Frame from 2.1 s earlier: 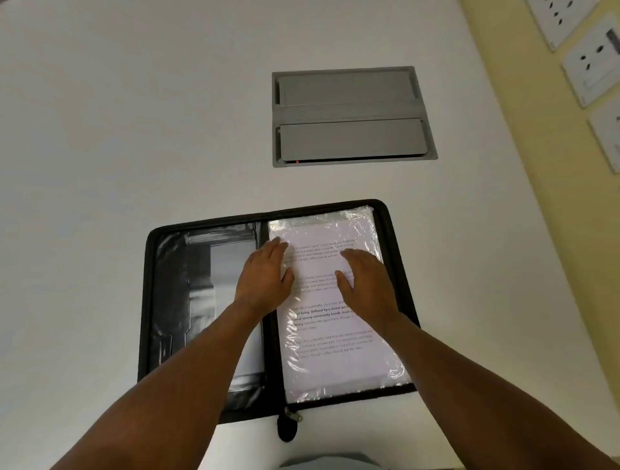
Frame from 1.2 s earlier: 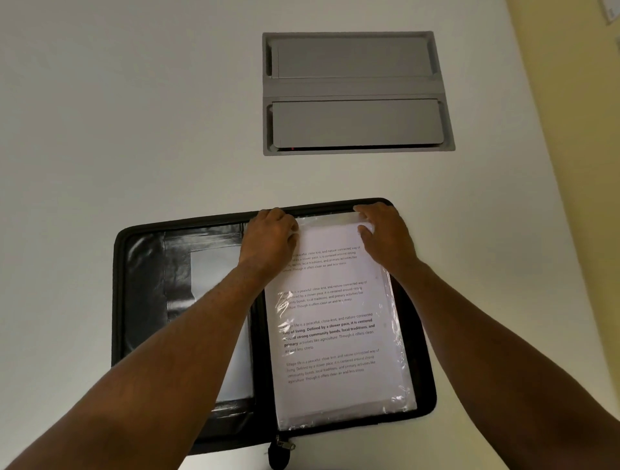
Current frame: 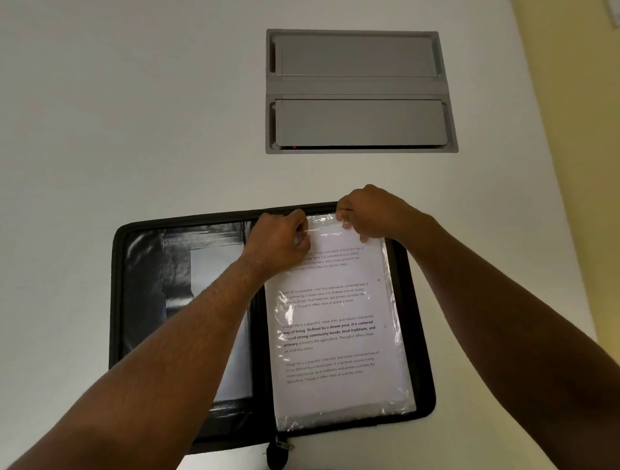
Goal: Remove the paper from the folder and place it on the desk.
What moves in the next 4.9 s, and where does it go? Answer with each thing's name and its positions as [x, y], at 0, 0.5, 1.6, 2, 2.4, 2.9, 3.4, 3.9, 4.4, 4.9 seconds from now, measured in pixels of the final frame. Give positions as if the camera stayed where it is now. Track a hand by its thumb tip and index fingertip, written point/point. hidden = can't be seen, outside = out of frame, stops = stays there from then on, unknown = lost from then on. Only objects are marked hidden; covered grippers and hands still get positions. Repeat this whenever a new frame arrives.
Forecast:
printed white paper sheet: [335, 320] [335, 318] [329, 266] [329, 183] [389, 180] [457, 176] [519, 172] [492, 231] [475, 259] [475, 259]
left hand: [306, 234]/[301, 231] [311, 246]/[308, 244] [307, 245]/[308, 219] [305, 245]/[305, 217] unknown
right hand: [350, 228]/[342, 222] [335, 229]/[322, 235] [332, 170]/[333, 165] [354, 93]/[353, 84] unknown

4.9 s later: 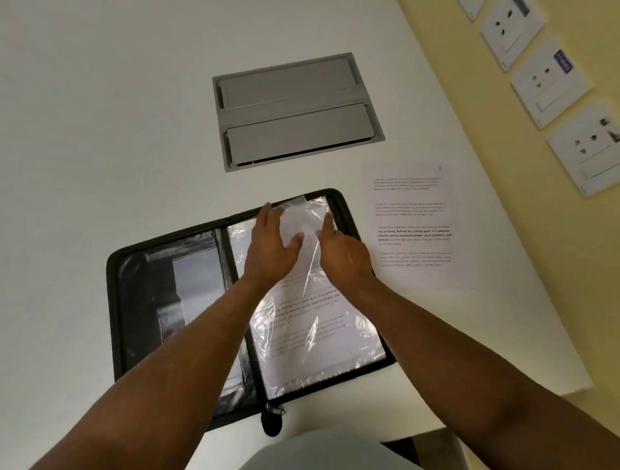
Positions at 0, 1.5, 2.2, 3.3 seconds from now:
printed white paper sheet: [308, 305] [308, 305] [308, 305] [301, 290]
clear plastic sleeve: [305, 296] [184, 332] [177, 312] [177, 312]
left hand: [303, 232]/[281, 204] [109, 284]/[84, 266] [240, 271]/[239, 250] [261, 237]/[267, 233]
right hand: [322, 234]/[329, 208] [197, 397]/[192, 359] [318, 275]/[332, 250] [268, 208]/[260, 216]

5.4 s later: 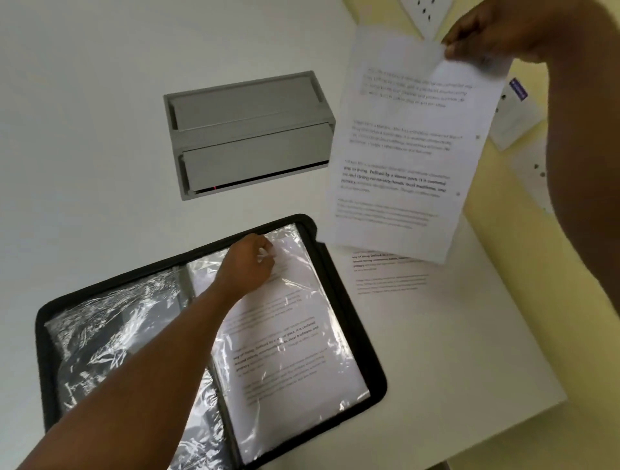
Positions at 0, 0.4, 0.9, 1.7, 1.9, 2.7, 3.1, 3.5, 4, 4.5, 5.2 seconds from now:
printed white paper sheet: [276, 339] [276, 339] [276, 339] [276, 339] [276, 339] [276, 339] [276, 339] [276, 339] [279, 337] [282, 338] [225, 236]
clear plastic sleeve: hidden [282, 333] [286, 332] [161, 400] [132, 423] [124, 368] stops

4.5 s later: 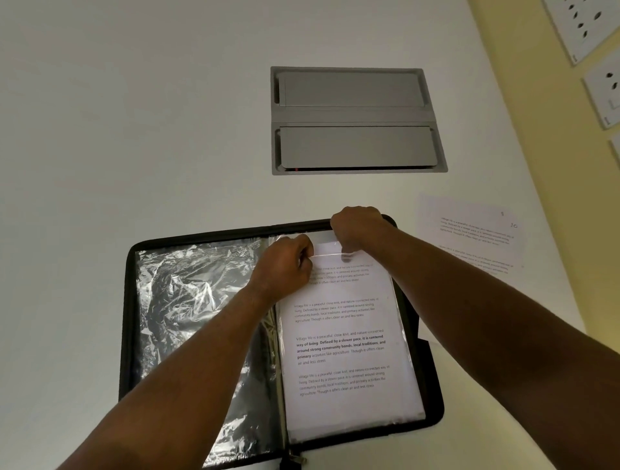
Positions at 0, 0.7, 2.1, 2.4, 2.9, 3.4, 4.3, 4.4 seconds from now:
printed white paper sheet: [345, 334] [324, 222] [468, 272] [464, 285] [466, 273] stops
clear plastic sleeve: [345, 334] [347, 328] [346, 328] [346, 328] [350, 331] [353, 335] [240, 366] [226, 370]
left hand: [301, 259]/[308, 257] [307, 254]/[310, 232] [323, 265]/[320, 232] [331, 263]/[323, 232] [334, 247]/[335, 245] [336, 252]/[334, 248] [243, 313]/[256, 296] [224, 323]/[233, 308]
right hand: [343, 246]/[340, 231] [331, 144]/[331, 135] [506, 205]/[504, 203] [497, 217]/[496, 216] [412, 242]/[418, 228] [373, 277]/[381, 262] [259, 260]/[221, 284] [245, 269]/[204, 288]

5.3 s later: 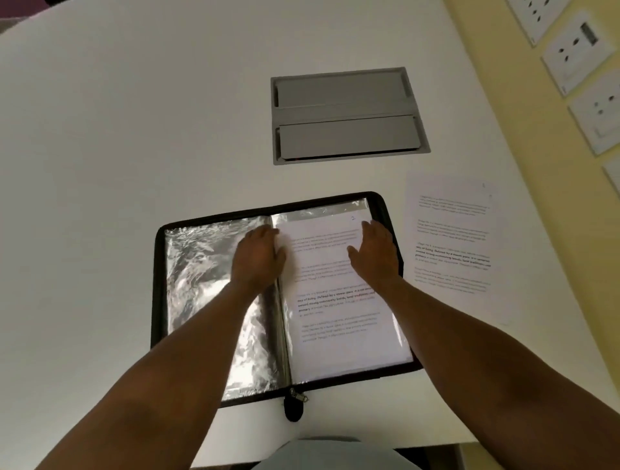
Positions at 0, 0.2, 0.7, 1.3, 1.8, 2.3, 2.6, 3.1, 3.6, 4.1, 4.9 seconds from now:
printed white paper sheet: [339, 293] [339, 293] [339, 293] [339, 293] [339, 293] [339, 293] [339, 293] [339, 293] [338, 289] [311, 170] [453, 182]
left hand: [281, 248]/[274, 234] [314, 237]/[305, 208] [299, 225]/[295, 206] [293, 210]/[296, 208] [290, 214]/[292, 211] [290, 210]/[294, 206] [298, 213]/[298, 211] [296, 217]/[295, 217] [299, 224]/[300, 222] [297, 222]/[292, 205] [319, 221]/[320, 218]
right hand: [348, 246]/[365, 224] [356, 235]/[373, 212] [341, 204]/[354, 197] [354, 191]/[348, 177] [322, 205]/[316, 212] [319, 213]/[322, 209] [316, 195]/[309, 196] [318, 212]/[314, 216] [331, 224]/[335, 214] [328, 99]/[330, 95] [504, 110]/[499, 112]

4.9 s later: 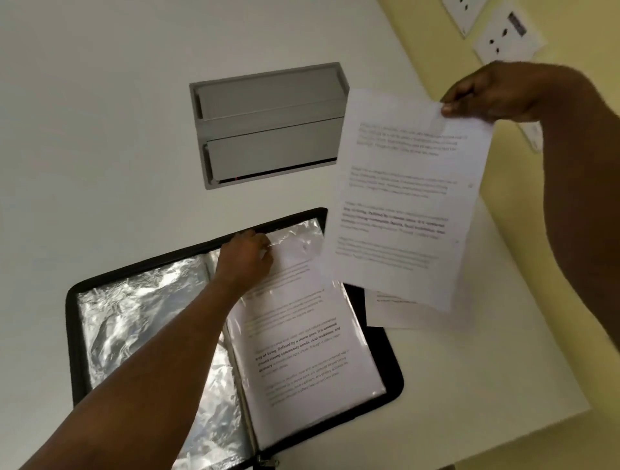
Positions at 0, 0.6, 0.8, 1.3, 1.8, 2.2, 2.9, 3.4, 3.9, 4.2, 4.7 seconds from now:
printed white paper sheet: [403, 199] [409, 258] [408, 250] stops
clear plastic sleeve: [300, 329] [297, 328] [297, 328] [297, 329] [187, 381] [158, 381] [159, 366] stops
left hand: [266, 252]/[268, 248] [274, 252]/[280, 248] [271, 249]/[280, 250] [239, 254]/[234, 239] [145, 332]/[169, 327] [95, 401]/[98, 389] [230, 286]/[226, 264] [248, 256]/[242, 240] [248, 247]/[249, 246] [243, 256]/[247, 255] [244, 260]/[248, 261]
right hand: [445, 116]/[440, 116] [429, 186]/[426, 190] [425, 171]/[419, 176] [288, 321]/[299, 327] [145, 328]/[132, 351] [72, 449]/[104, 433] [290, 283]/[300, 257] [308, 238]/[320, 218] [295, 219]/[294, 216] [267, 235]/[259, 242] [289, 263]/[283, 239]

